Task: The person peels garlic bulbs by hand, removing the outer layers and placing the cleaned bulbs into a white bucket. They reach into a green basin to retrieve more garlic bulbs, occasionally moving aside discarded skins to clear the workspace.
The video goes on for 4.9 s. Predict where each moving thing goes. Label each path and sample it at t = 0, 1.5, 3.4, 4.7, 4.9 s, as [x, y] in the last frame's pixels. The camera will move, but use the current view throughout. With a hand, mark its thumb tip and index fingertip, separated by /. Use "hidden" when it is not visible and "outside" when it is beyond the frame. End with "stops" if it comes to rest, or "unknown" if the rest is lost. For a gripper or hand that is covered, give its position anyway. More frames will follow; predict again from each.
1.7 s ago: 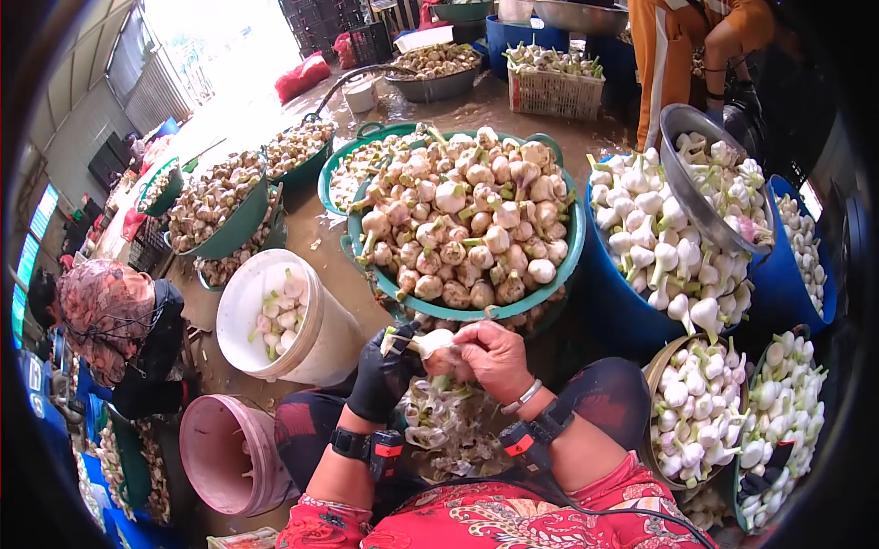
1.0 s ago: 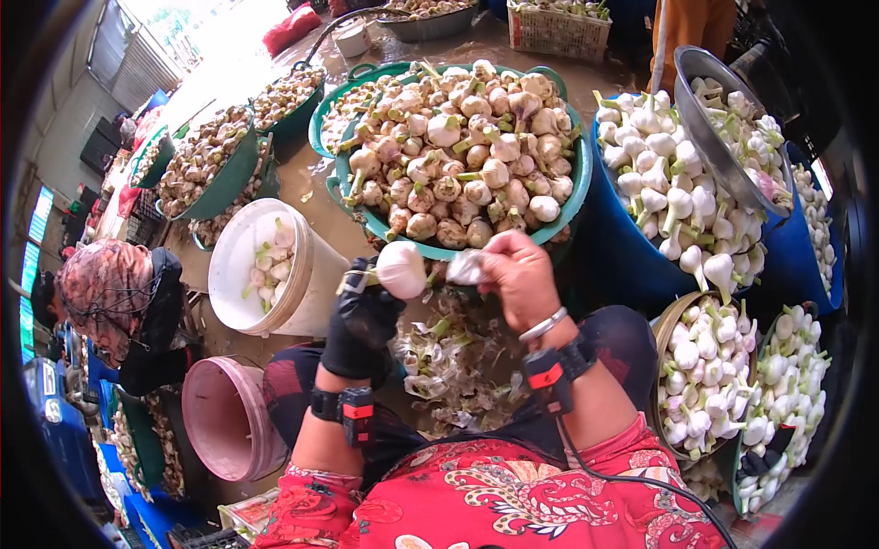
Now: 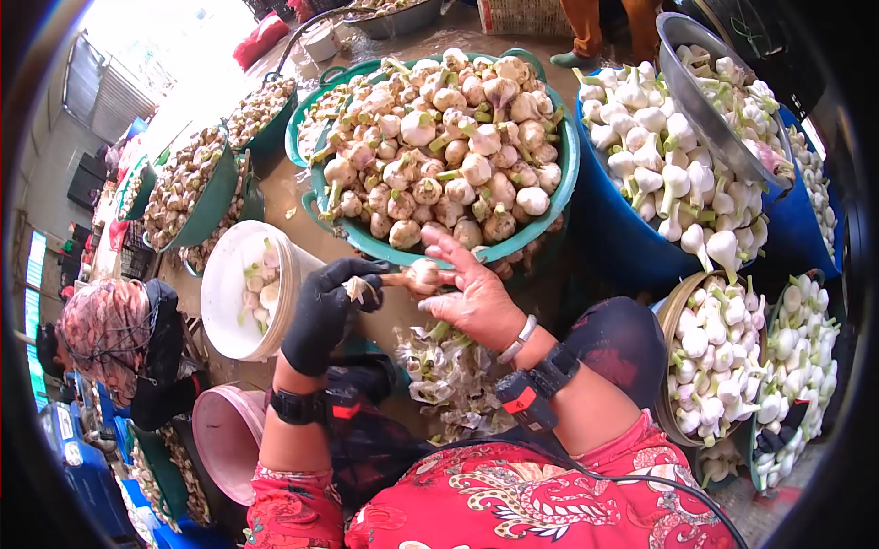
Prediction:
garlic bulb: [422, 277] [439, 318] [452, 336] hidden hidden
small peeling knife: [360, 288] [395, 344] [400, 366] [357, 263] [400, 202]
left hand: [369, 276]/[379, 268] [411, 329]/[417, 311] [427, 362]/[431, 340] [359, 260]/[351, 229] [398, 202]/[394, 187]
right hand: [428, 305]/[428, 242] [451, 311]/[431, 302] [463, 323]/[440, 327] [462, 312]/[456, 295] [475, 298]/[468, 281]

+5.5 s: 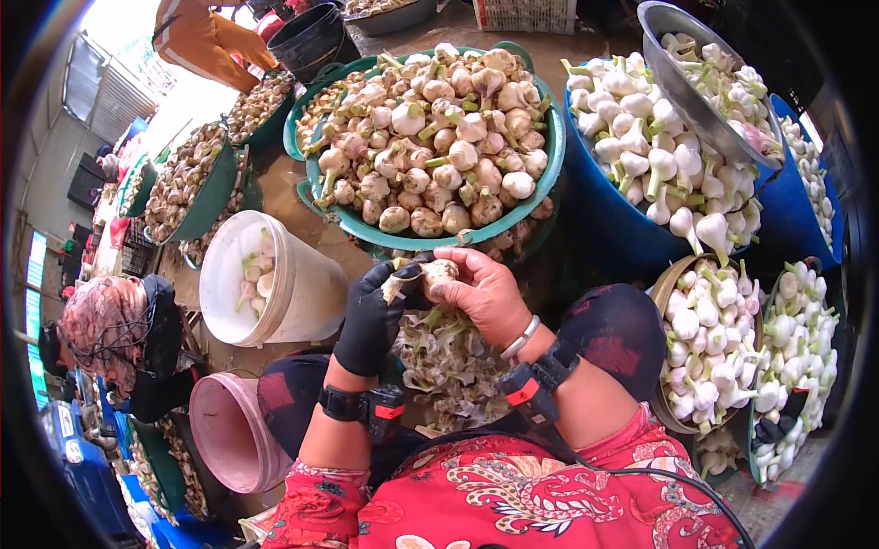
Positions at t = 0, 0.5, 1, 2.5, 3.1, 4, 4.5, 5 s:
garlic bulb: [438, 277] [437, 282] [433, 309] [423, 269] [418, 261] [433, 255] [441, 263] hidden
small peeling knife: [398, 284] [393, 292] [378, 305] [387, 299] [376, 293] [407, 304] [404, 311] [275, 262]
left hand: [411, 274]/[421, 266] [411, 287]/[421, 289] [409, 312]/[411, 295] [397, 276]/[403, 267] [399, 278]/[408, 256] [434, 279]/[441, 253] [425, 289]/[441, 265] [283, 247]/[284, 226]
right hand: [434, 288]/[434, 252] [439, 277]/[427, 259] [443, 281]/[426, 298] [432, 285]/[436, 258] [438, 280]/[443, 265] [470, 257]/[468, 249] [485, 245]/[485, 244] [451, 286]/[443, 271]

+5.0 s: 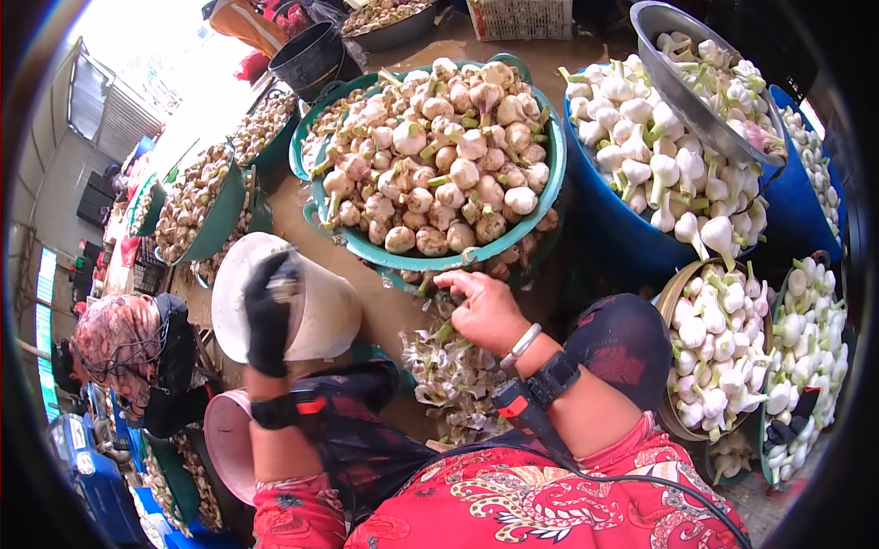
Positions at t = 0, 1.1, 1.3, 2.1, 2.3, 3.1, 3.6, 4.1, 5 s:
garlic bulb: hidden [447, 288] [444, 287] [445, 302] [448, 315] [434, 317] [423, 310] [216, 423] hidden
small peeling knife: [283, 287] [396, 307] [393, 310] [402, 323] [410, 326] [383, 331] [381, 327] [192, 383] [424, 288]
left hand: [289, 273]/[290, 252] [415, 290]/[429, 275] [414, 291]/[428, 281] [417, 315]/[421, 305] [420, 318]/[426, 305] [415, 325]/[416, 307] [390, 309]/[396, 296] [195, 370]/[191, 364] [433, 278]/[442, 256]
right hand: [454, 306]/[446, 291] [447, 293]/[441, 266] [445, 287]/[437, 265] [461, 277]/[440, 291] [449, 307]/[437, 319] [444, 295]/[434, 289] [431, 317]/[437, 304] [458, 280]/[459, 283] [454, 293]/[457, 245]

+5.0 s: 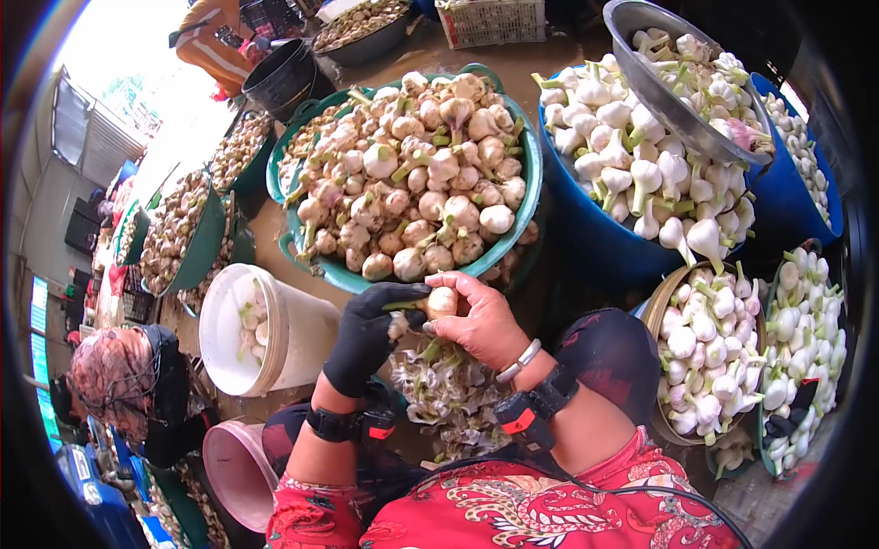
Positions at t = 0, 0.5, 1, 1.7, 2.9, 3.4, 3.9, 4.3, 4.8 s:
garlic bulb: [441, 303] [425, 327] [423, 333] [418, 366] [304, 335] hidden hidden hidden hidden
garlic bulb: hidden hidden hidden hidden hidden hidden hidden [420, 304] [419, 324]
small peeling knife: [400, 324] [381, 355] [370, 356] hidden [265, 356] [248, 355] [425, 270] [373, 312] [359, 345]
left hand: [408, 313]/[415, 290] [394, 337]/[400, 320] [388, 339]/[399, 329] [394, 353]/[398, 343] [295, 355]/[286, 333] [275, 351]/[279, 337] [421, 267]/[423, 242] [400, 312]/[411, 288] [392, 338]/[396, 315]
right hand: [431, 327]/[430, 277] [419, 347]/[420, 307] [422, 338]/[419, 316] [420, 341]/[405, 364] [429, 369]/[426, 343] [425, 340]/[414, 340] [447, 336]/[441, 312] [412, 333]/[418, 276] [417, 337]/[413, 304]

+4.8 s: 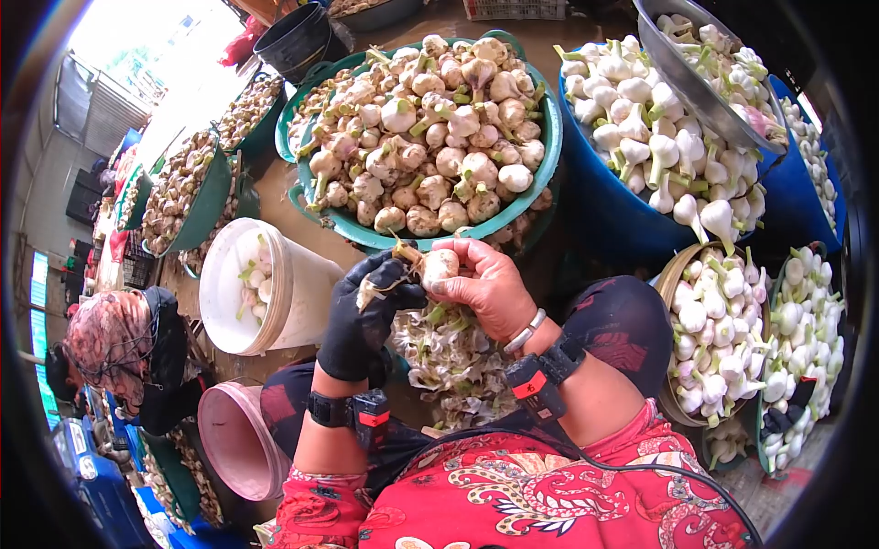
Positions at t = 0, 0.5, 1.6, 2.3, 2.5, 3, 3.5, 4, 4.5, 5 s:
garlic bulb: [438, 270] [436, 293] [434, 281] [434, 280] [432, 279] [436, 304] [431, 312] [362, 271] [400, 323] [338, 315]
small peeling knife: [374, 290] [396, 310] [379, 303] [388, 304] [381, 309] [400, 320] [375, 336] [320, 296] [359, 338] [296, 333]
left hand: [410, 283]/[415, 259] [406, 295]/[412, 289] [397, 283]/[411, 293] [410, 294]/[417, 289] [403, 286]/[413, 277] [411, 312]/[412, 293] [400, 318]/[407, 292] [358, 291]/[359, 278] [377, 318]/[383, 298] [336, 327]/[313, 294]
right hand: [436, 283]/[432, 250] [448, 268]/[421, 281] [435, 294]/[428, 260] [437, 290]/[427, 255] [430, 300]/[427, 254] [442, 281]/[417, 298] [435, 292]/[420, 295] [422, 359]/[413, 352] [401, 325]/[399, 305] [413, 334]/[399, 302]

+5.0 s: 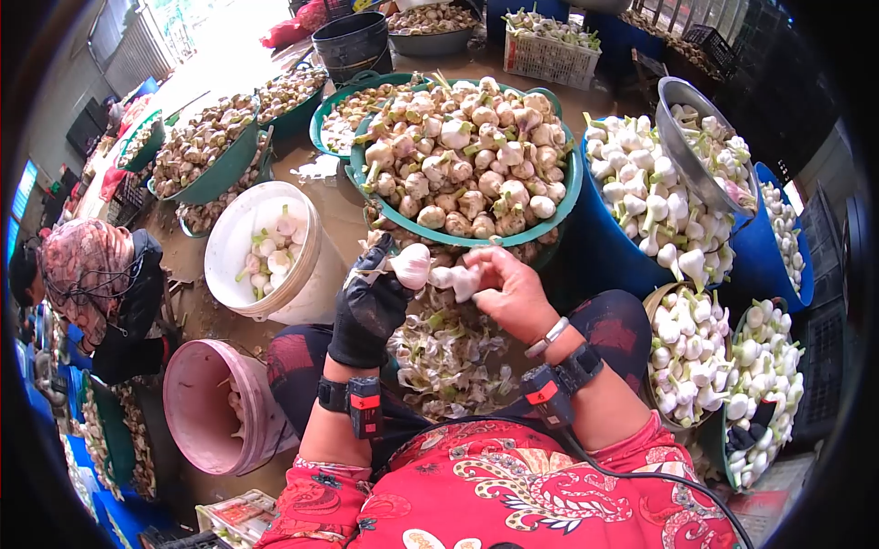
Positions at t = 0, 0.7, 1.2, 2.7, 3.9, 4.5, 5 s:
garlic bulb: [412, 265] [268, 222] hidden hidden hidden hidden hidden
garlic bulb: hidden hidden hidden hidden hidden [509, 248] [480, 274]
small peeling knife: [364, 274] [253, 265] [407, 314] [400, 264] [492, 232] [443, 282] [428, 282]
left hand: [409, 275]/[392, 243] [253, 249]/[252, 233] [427, 314]/[411, 285] [423, 265]/[419, 261] [499, 233]/[490, 225] [462, 282]/[456, 261] [452, 269]/[460, 268]
right hand: [474, 293]/[468, 264] [459, 330]/[443, 326] [415, 330]/[412, 309] [476, 305]/[470, 297] [550, 233]/[547, 227] [510, 258]/[504, 235] [489, 277]/[477, 261]

